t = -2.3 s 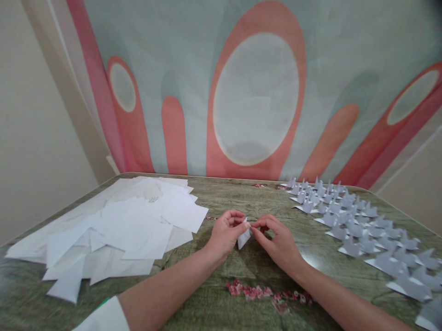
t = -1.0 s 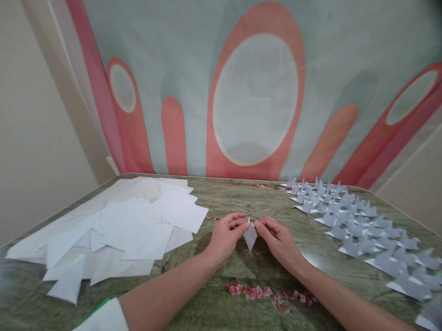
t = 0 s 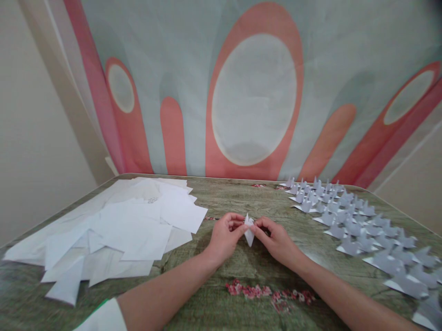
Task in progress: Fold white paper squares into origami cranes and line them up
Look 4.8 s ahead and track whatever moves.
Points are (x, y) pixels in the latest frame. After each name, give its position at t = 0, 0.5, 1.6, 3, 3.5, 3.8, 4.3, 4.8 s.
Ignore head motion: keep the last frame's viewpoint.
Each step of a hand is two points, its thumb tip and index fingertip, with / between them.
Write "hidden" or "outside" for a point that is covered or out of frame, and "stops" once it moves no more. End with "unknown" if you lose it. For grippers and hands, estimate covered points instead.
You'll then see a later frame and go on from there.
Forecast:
left hand: (250, 227)/(244, 221) (250, 225)/(243, 220) (248, 225)/(241, 219) (248, 241)/(246, 242) (250, 240)/(250, 239) (253, 243)/(249, 240) (251, 238)/(249, 237) (249, 232)/(249, 235)
right hand: (253, 228)/(254, 236) (248, 234)/(254, 244) (259, 236)/(249, 234) (257, 241)/(257, 241) (257, 237)/(254, 239) (257, 237)/(255, 239) (257, 238)/(255, 240) (255, 232)/(256, 236)

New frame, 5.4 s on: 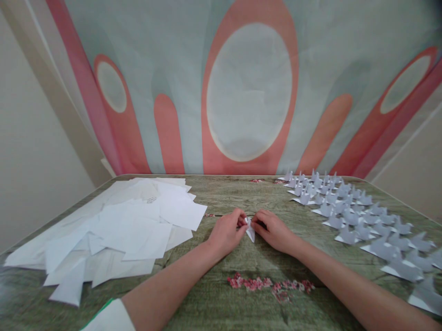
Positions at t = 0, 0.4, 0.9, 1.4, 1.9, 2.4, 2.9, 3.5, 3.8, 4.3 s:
left hand: (247, 228)/(247, 221) (247, 229)/(248, 223) (249, 228)/(252, 225) (249, 229)/(252, 226) (247, 231)/(252, 225) (251, 238)/(253, 225) (250, 239)/(252, 224) (246, 236)/(253, 225) (246, 234)/(252, 225) (245, 231)/(251, 226)
right hand: (253, 224)/(254, 227) (252, 223)/(254, 227) (252, 223)/(255, 226) (259, 226)/(254, 228) (262, 235)/(251, 231) (258, 233)/(252, 232) (259, 233)/(254, 233) (263, 233)/(251, 229) (262, 235)/(247, 228) (261, 236)/(247, 230)

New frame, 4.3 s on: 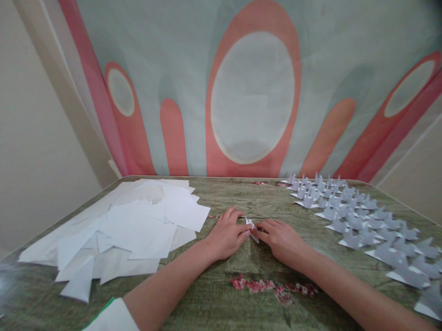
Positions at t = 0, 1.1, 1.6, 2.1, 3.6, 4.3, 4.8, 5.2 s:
left hand: (249, 233)/(254, 228) (252, 237)/(256, 224) (251, 234)/(254, 227) (251, 235)/(254, 229) (249, 237)/(253, 213) (247, 233)/(251, 214) (250, 235)/(255, 227) (248, 232)/(251, 231)
right hand: (264, 238)/(250, 232) (269, 238)/(249, 234) (268, 238)/(250, 234) (265, 234)/(253, 230) (254, 232)/(255, 232) (253, 233)/(252, 233) (258, 233)/(254, 234) (259, 233)/(256, 234)

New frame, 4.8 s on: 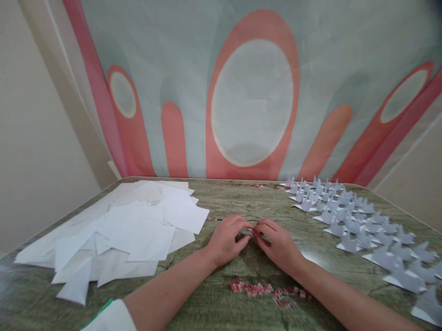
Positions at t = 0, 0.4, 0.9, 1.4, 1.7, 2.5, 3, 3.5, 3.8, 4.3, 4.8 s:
left hand: (249, 237)/(254, 230) (247, 235)/(250, 234) (250, 241)/(250, 242) (247, 242)/(250, 243) (250, 239)/(250, 241) (248, 233)/(246, 236) (248, 234)/(245, 236) (246, 235)/(254, 230) (250, 247)/(254, 237) (250, 249)/(253, 237) (251, 252)/(252, 237)
right hand: (257, 235)/(253, 237) (258, 236)/(255, 236) (255, 239)/(258, 243) (256, 242)/(254, 244) (258, 240)/(254, 243) (256, 234)/(257, 239) (257, 234)/(257, 239) (256, 235)/(256, 238) (256, 235)/(256, 238) (256, 235)/(256, 232) (263, 247)/(251, 233)

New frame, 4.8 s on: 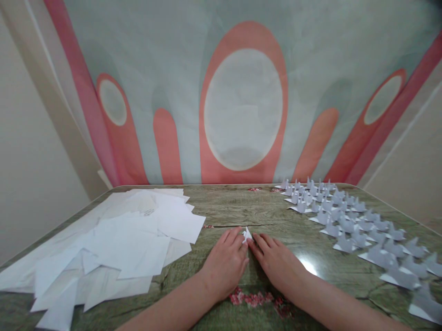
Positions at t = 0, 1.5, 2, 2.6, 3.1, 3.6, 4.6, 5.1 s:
white folded paper crane: (247, 236) (248, 238) (248, 238) (247, 238) (247, 238) (245, 238) (245, 248) (243, 245)
left hand: (250, 260)/(250, 243) (250, 262)/(252, 248) (250, 260)/(252, 247) (249, 258)/(250, 249) (246, 254)/(250, 250) (243, 249)/(241, 238) (242, 249)/(245, 245) (241, 246)/(242, 243)

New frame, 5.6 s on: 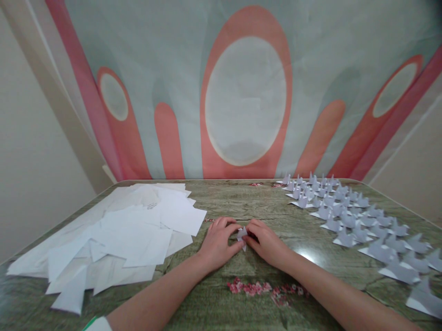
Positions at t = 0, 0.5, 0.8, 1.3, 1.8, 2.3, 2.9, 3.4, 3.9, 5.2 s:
left hand: (242, 243)/(243, 232) (244, 244)/(241, 221) (245, 249)/(253, 243) (252, 257)/(254, 243) (242, 239)/(237, 224) (241, 235)/(241, 218) (238, 235)/(243, 221) (243, 237)/(243, 236) (243, 236)/(243, 239) (241, 231)/(238, 236)
right hand: (246, 237)/(246, 240) (247, 236)/(248, 239) (250, 231)/(250, 232) (250, 231)/(250, 231) (250, 232)/(246, 230) (249, 235)/(241, 222) (248, 236)/(239, 225) (247, 232)/(245, 235) stops

